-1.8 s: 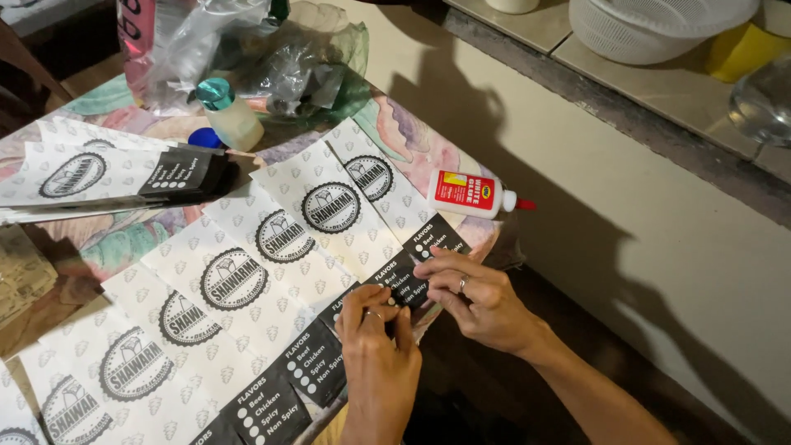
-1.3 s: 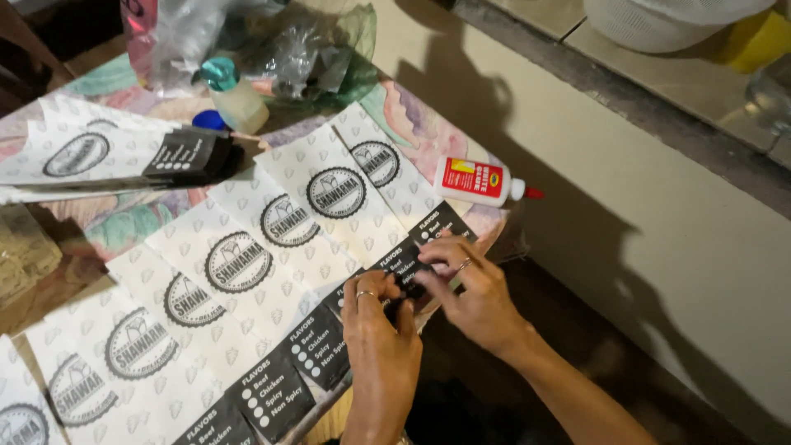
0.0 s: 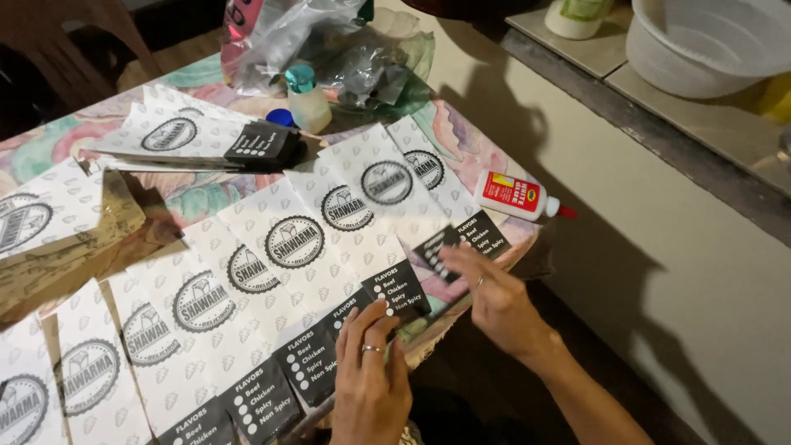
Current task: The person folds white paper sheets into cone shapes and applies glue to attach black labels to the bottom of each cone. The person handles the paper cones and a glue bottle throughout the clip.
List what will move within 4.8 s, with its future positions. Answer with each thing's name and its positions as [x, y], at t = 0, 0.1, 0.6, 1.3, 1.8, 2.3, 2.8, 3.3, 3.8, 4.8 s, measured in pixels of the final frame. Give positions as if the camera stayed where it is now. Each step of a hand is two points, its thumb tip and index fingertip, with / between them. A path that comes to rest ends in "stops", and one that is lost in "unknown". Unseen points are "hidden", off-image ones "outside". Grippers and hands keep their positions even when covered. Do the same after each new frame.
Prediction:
white shawarma paper bag with black end: [305, 261] [305, 261] [305, 261] [305, 261] [305, 261] [305, 261] [314, 266] [320, 264] stops
left hand: [400, 337]/[398, 320] [401, 338]/[396, 322] [421, 331]/[414, 319] [415, 320]/[411, 322] [405, 330]/[406, 319] [402, 335]/[411, 324] [376, 369]/[363, 353] [371, 370]/[364, 378] [369, 356]/[361, 359] [363, 366]/[358, 341]
right hand: [474, 279]/[444, 259] [460, 278]/[443, 266] [448, 313]/[437, 302] [434, 300]/[439, 304] [427, 290]/[430, 286] [437, 287]/[429, 284] [405, 349]/[390, 335] [406, 344]/[392, 334] [391, 335]/[396, 338] [383, 328]/[382, 322]

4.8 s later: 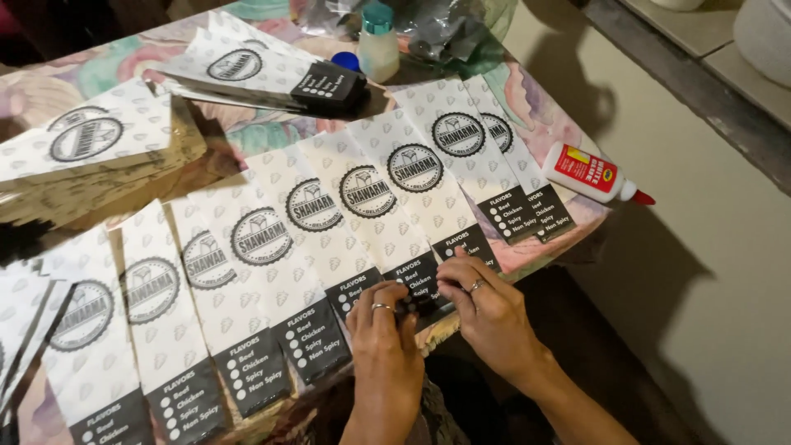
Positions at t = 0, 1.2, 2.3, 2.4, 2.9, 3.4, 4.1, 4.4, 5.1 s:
left hand: [406, 321]/[407, 297] [379, 358]/[369, 341] [359, 345]/[352, 332] [378, 330]/[360, 323] [349, 374]/[346, 358] [320, 388]/[308, 371] [312, 373]/[303, 382] [299, 376]/[288, 378] [316, 365]/[305, 358]
right hand: [438, 286]/[437, 280] [410, 338]/[394, 323] [387, 318]/[388, 307] [385, 319]/[384, 307] [407, 301]/[396, 287] [349, 375]/[333, 356] [339, 358]/[345, 361] [331, 354]/[327, 332] [331, 359]/[319, 334]

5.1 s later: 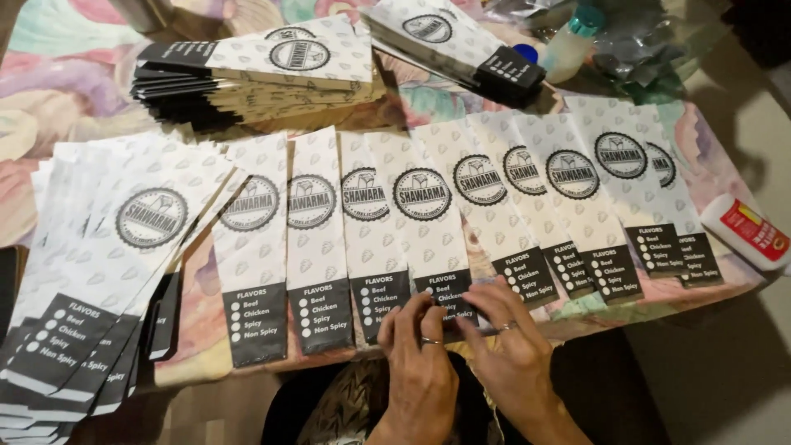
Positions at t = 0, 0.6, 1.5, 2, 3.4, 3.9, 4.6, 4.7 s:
left hand: [439, 322]/[441, 311] [379, 350]/[371, 331] [380, 336]/[369, 334] [398, 329]/[372, 320] [305, 369]/[301, 361] [309, 350]/[303, 349] [301, 342]/[288, 330] [298, 343]/[288, 331]
right hand: [460, 321]/[465, 294] [404, 353]/[396, 324] [405, 333]/[415, 329] [411, 326]/[410, 320] [347, 363]/[340, 346] [338, 344]/[342, 342] [343, 336]/[335, 330] [343, 338]/[336, 329]

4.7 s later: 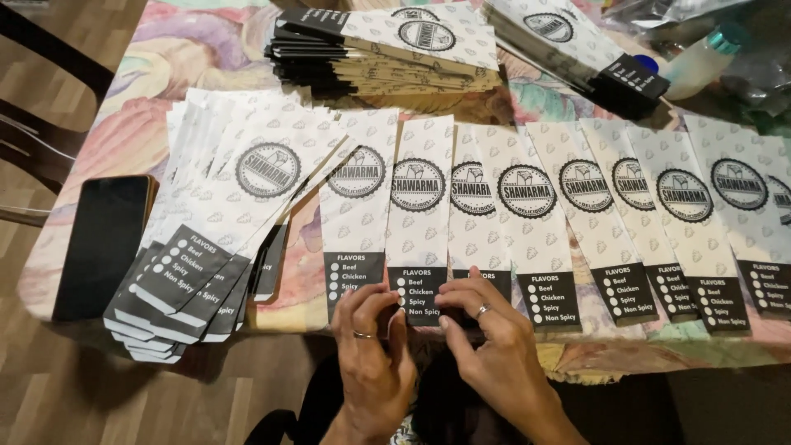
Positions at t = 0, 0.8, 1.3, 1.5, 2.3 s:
left hand: [397, 312]/[392, 298] [330, 338]/[323, 310] [328, 327]/[328, 322] [333, 317]/[324, 320] [348, 307]/[329, 290]
right hand: [439, 316]/[435, 306] [360, 339]/[358, 313] [366, 328]/[368, 323] [365, 318]/[371, 318] [377, 315]/[368, 293]

